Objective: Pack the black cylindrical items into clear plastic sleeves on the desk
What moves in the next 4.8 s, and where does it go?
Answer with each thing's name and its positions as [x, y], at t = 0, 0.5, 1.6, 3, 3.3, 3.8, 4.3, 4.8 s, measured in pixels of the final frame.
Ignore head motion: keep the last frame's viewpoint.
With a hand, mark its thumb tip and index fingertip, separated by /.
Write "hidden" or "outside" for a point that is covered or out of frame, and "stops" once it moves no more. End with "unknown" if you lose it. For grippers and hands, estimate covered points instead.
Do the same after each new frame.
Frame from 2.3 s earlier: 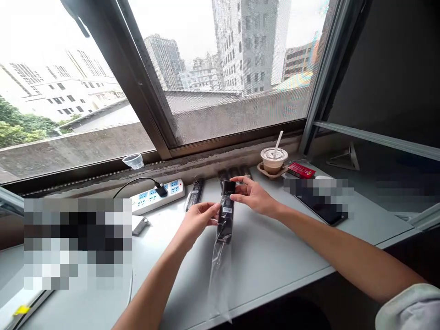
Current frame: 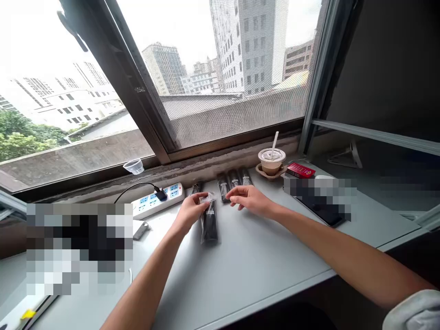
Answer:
black remote-like item with white label: [210, 223] [213, 189] [208, 190] stops
clear plastic sleeve: [210, 220] [213, 189] [208, 191] stops
black remote-like item with white label: [197, 189] [197, 189] [186, 193] [238, 189] [239, 190] [227, 182] [226, 202] [222, 201]
clear plastic sleeve: [197, 190] [197, 190] [184, 197] [196, 220] [207, 230] stops
left hand: [213, 202]/[209, 194] [211, 182]/[213, 178] [164, 188]/[160, 177] [199, 226]/[199, 208] [202, 222]/[205, 213] [212, 223]/[214, 212] [213, 213]/[225, 204] [208, 212]/[216, 197]
right hand: [229, 200]/[226, 200] [229, 203]/[225, 203] [232, 186]/[226, 197] [239, 180]/[242, 182] [234, 188]/[236, 186] [230, 193]/[230, 188] [224, 212]/[222, 204] [228, 209]/[225, 195]

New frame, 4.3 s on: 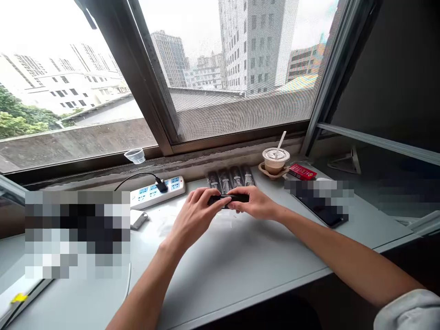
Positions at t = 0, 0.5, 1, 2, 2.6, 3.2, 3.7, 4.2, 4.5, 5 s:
black remote-like item with white label: [229, 198] [224, 196] [215, 191] [219, 195] [230, 206] [239, 190] [239, 188] [234, 197] [231, 211] [240, 270]
clear plastic sleeve: [223, 221] [223, 221] [223, 221] [223, 221] [223, 221] [221, 217] [216, 242] [231, 247] [238, 252] [244, 262]
left hand: [216, 207]/[230, 199] [211, 206]/[220, 192] [195, 201]/[200, 188] [202, 205]/[208, 191] [218, 214]/[230, 201] [213, 228]/[219, 208] [226, 224]/[230, 201] [226, 204]/[225, 198] [226, 204]/[227, 206] [229, 207]/[226, 210]
right hand: [228, 207]/[225, 199] [231, 204]/[228, 190] [237, 194]/[232, 192] [236, 187]/[233, 189] [233, 199]/[233, 199] [241, 195]/[247, 167] [236, 191]/[250, 168] [233, 198]/[239, 172] [232, 196]/[233, 185] [230, 207]/[234, 213]

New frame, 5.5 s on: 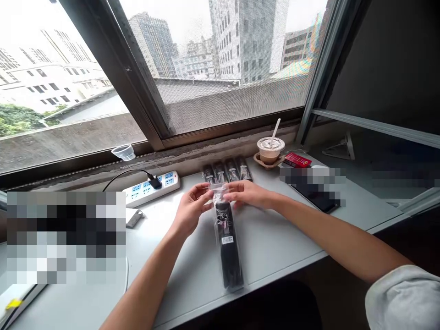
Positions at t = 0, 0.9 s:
black remote-like item with white label: [228, 246] [239, 258]
clear plastic sleeve: [228, 240] [239, 254]
left hand: [214, 192]/[210, 187] [226, 209]/[227, 209]
right hand: [224, 198]/[217, 190] [232, 223]/[230, 209]

